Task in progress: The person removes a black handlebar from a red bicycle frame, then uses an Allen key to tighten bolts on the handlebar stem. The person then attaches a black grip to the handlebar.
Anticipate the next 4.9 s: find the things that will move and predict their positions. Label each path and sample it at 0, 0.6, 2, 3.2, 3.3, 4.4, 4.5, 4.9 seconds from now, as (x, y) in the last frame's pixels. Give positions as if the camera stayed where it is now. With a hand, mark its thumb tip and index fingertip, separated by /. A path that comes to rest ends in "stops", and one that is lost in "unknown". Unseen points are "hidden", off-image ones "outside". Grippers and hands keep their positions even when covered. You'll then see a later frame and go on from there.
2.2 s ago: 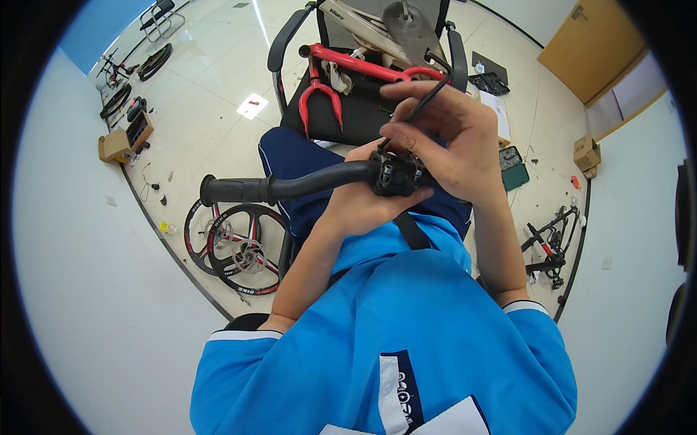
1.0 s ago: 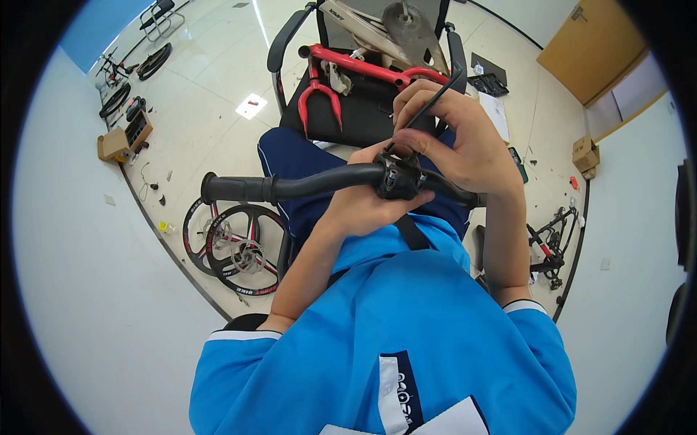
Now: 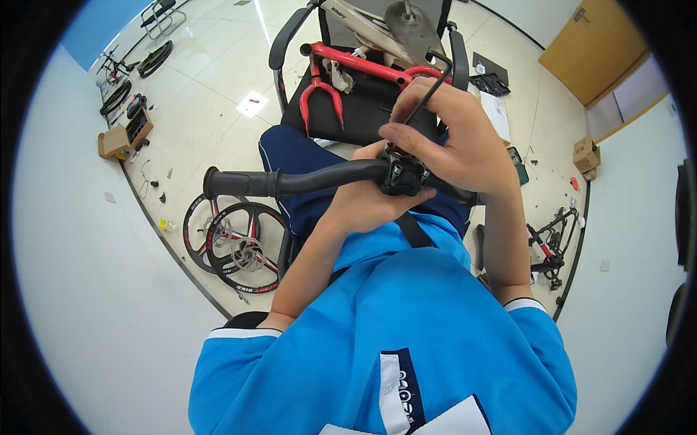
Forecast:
black handlebar with grips: (374, 170) (374, 171) (368, 148) (243, 128) (245, 129) (252, 149) (268, 144) (386, 170)
black Allen key: (426, 99) (431, 104) (434, 115) hidden hidden hidden hidden (520, 112)
black stem faceplate with bolts: (404, 172) (402, 172) (399, 148) (263, 114) (265, 116) (276, 138) (294, 136) (390, 170)
left hand: (430, 200)/(417, 165) (431, 198)/(417, 164) (418, 169)/(400, 142) (292, 130)/(261, 101) (296, 133)/(262, 100) (318, 148)/(288, 110) (339, 152)/(310, 114) (441, 204)/(423, 164)
right hand: (399, 134)/(404, 123) (406, 140)/(412, 130) (451, 83)/(446, 84) (311, 281)/(299, 282) (312, 283)/(301, 285) (344, 217)/(349, 215) (397, 187)/(400, 179) (510, 120)/(501, 112)

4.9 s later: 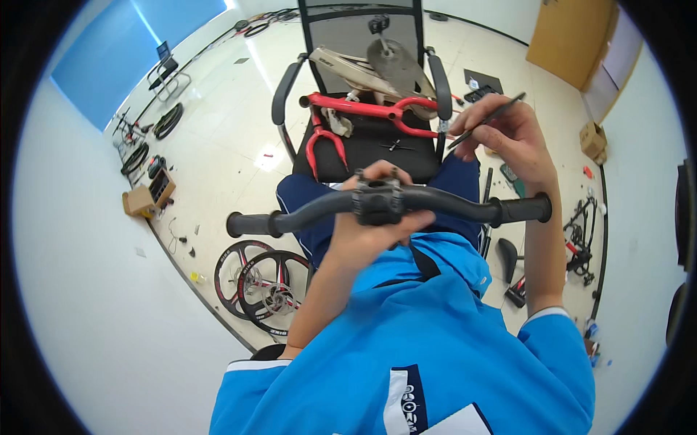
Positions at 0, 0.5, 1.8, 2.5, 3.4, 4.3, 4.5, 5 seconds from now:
black handlebar with grips: (376, 200) (369, 215) (382, 209) (384, 210) (382, 209) (375, 208) (374, 207) (364, 203)
black Allen key: (487, 120) (421, 127) (413, 130) (423, 108) (393, 182) (392, 159) (411, 125) (394, 161)
black stem faceplate with bolts: (379, 200) (394, 217) (411, 210) (414, 212) (412, 212) (403, 212) (400, 209) (390, 204)
left hand: (429, 222)/(408, 189) (432, 243)/(416, 199) (435, 238)/(419, 198) (435, 237)/(420, 202) (433, 237)/(421, 202) (428, 236)/(413, 201) (426, 236)/(412, 198) (422, 223)/(406, 180)
right hand: (479, 130)/(470, 125) (409, 162)/(398, 144) (397, 170)/(401, 165) (423, 144)/(415, 149) (404, 188)/(394, 175) (393, 166)/(385, 164) (416, 146)/(416, 154) (390, 178)/(407, 176)

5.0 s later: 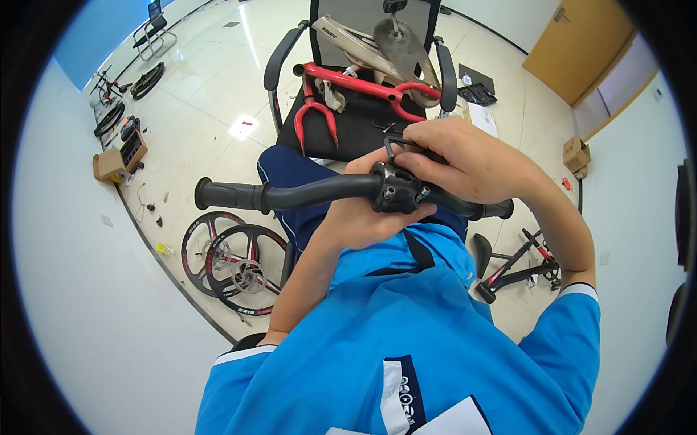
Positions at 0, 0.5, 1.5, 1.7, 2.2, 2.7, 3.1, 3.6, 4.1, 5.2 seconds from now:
black Allen key: (412, 145) (410, 129) (418, 151) (413, 139) (406, 137) (419, 128) (445, 120) (426, 137) (424, 161) (426, 139)
black stem faceplate with bolts: (399, 189) (395, 188) (402, 192) (406, 192) (405, 192) (400, 189) (398, 186) (398, 174) (392, 181) (387, 183)
left hand: (431, 214)/(418, 167) (432, 217)/(415, 177) (430, 216)/(415, 176) (432, 220)/(418, 179) (435, 219)/(422, 175) (431, 215)/(413, 179) (428, 211)/(410, 179) (426, 204)/(408, 177) (423, 205)/(420, 168) (427, 211)/(421, 177)
right hand: (406, 162)/(421, 162) (424, 170)/(420, 160) (416, 165)/(429, 163) (415, 162)/(434, 159) (411, 164)/(431, 160) (442, 147)/(443, 153) (434, 138)/(450, 159) (423, 170)/(433, 165) (415, 185)/(428, 175) (397, 191)/(405, 170)

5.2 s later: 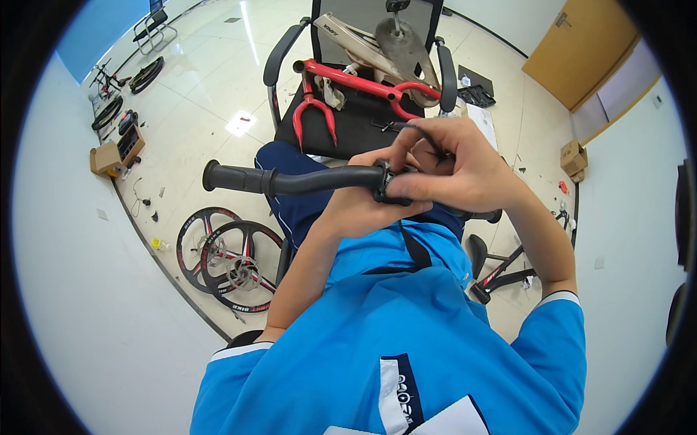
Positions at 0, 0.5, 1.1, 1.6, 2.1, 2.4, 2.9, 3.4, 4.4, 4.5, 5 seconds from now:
black handlebar with grips: (368, 176) (368, 175) (367, 173) (366, 173) (336, 161) (337, 164) (343, 155) (358, 159) (368, 113) (363, 109) (361, 101)
black Allen key: (428, 137) (403, 162) (443, 119) (398, 120) (378, 121) (370, 121) stops
black stem faceplate with bolts: (388, 181) (392, 183) (394, 179) (394, 182) (362, 168) (358, 170) (361, 153) (384, 121) (380, 115) stops
black handlebar stem body: hidden hidden hidden hidden hidden hidden hidden (366, 133) (364, 131) (364, 133) (353, 143)
left hand: (427, 209)/(422, 175) (426, 212)/(417, 180) (423, 208)/(415, 176) (416, 212)/(410, 183) (383, 190)/(377, 167) (382, 187)/(374, 170) (379, 173)/(374, 165) (387, 173)/(379, 165) (384, 170)/(376, 169) (383, 172)/(375, 171) (372, 178)/(363, 176)
right hand: (399, 188)/(407, 167) (390, 178)/(393, 160) (422, 113)/(449, 136) (398, 120)/(410, 120) (372, 131)/(370, 125) (367, 119)/(365, 113) (365, 166)/(359, 142) (385, 129)/(389, 116) (396, 137)/(406, 154) (388, 131)/(398, 147) (392, 124)/(403, 118)

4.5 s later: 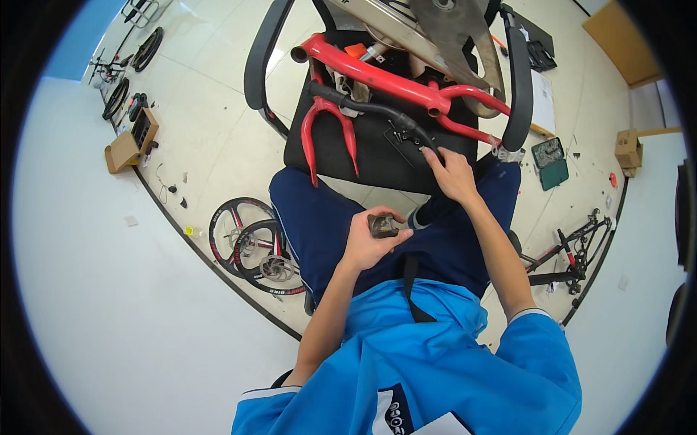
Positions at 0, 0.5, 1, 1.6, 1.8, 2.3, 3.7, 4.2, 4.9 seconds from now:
black handlebar with grips: (392, 115) (390, 101) (394, 102) (394, 102) (394, 102) (394, 102) (389, 132) (353, 190) (344, 212)
black handlebar stem body: (382, 226) (370, 225) (402, 198) (389, 135) (368, 106) (368, 106) (368, 106) (368, 106) (380, 114)
left hand: (410, 233)/(402, 224) (398, 230)/(388, 223) (407, 189)/(390, 179) (382, 203)/(385, 204) (378, 205)/(381, 206) (393, 201)/(390, 200) (386, 196)/(387, 191) (345, 191)/(348, 179) (357, 217)/(350, 193)
right hand: (425, 150)/(437, 162) (431, 133)/(447, 124) (400, 210)/(403, 189) (405, 146)/(401, 139) (412, 169)/(408, 164) (428, 187)/(421, 190) (426, 168)/(435, 159) (396, 209)/(397, 201) (375, 125)/(389, 110)

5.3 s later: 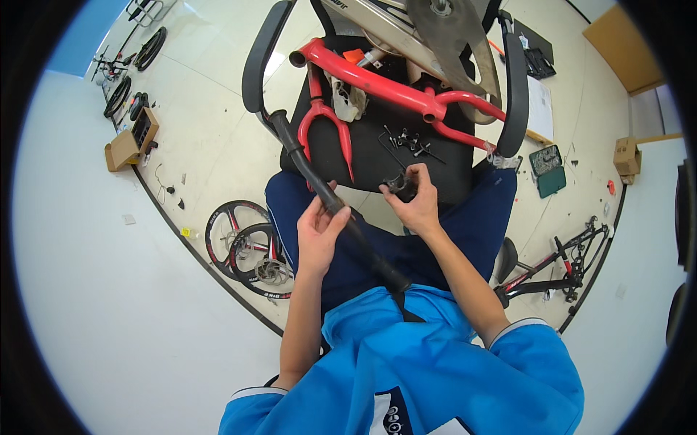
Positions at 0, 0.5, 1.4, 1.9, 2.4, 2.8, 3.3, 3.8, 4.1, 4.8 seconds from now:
black handlebar with grips: (337, 207) (360, 201) (383, 206) (379, 200) (372, 188) (375, 174) (375, 184) (368, 189) stops
black handlebar stem body: (401, 187) (396, 203) (408, 205) (407, 202) (388, 182) (391, 169) (393, 178) (385, 182) stops
left hand: (348, 211)/(337, 185) (367, 212)/(357, 176) (382, 223)/(374, 184) (391, 215)/(372, 176) (384, 193)/(364, 162) (382, 181)/(364, 153) (386, 189)/(367, 165) (373, 200)/(359, 182) (374, 200)/(364, 183) (368, 199)/(365, 180)
right hand: (385, 189)/(407, 176) (399, 214)/(392, 193) (401, 205)/(399, 199) (398, 204)/(396, 182) (393, 180)/(380, 165) (385, 178)/(376, 152) (387, 189)/(376, 165) (382, 191)/(371, 170) (383, 204)/(370, 179) (383, 199)/(378, 172)

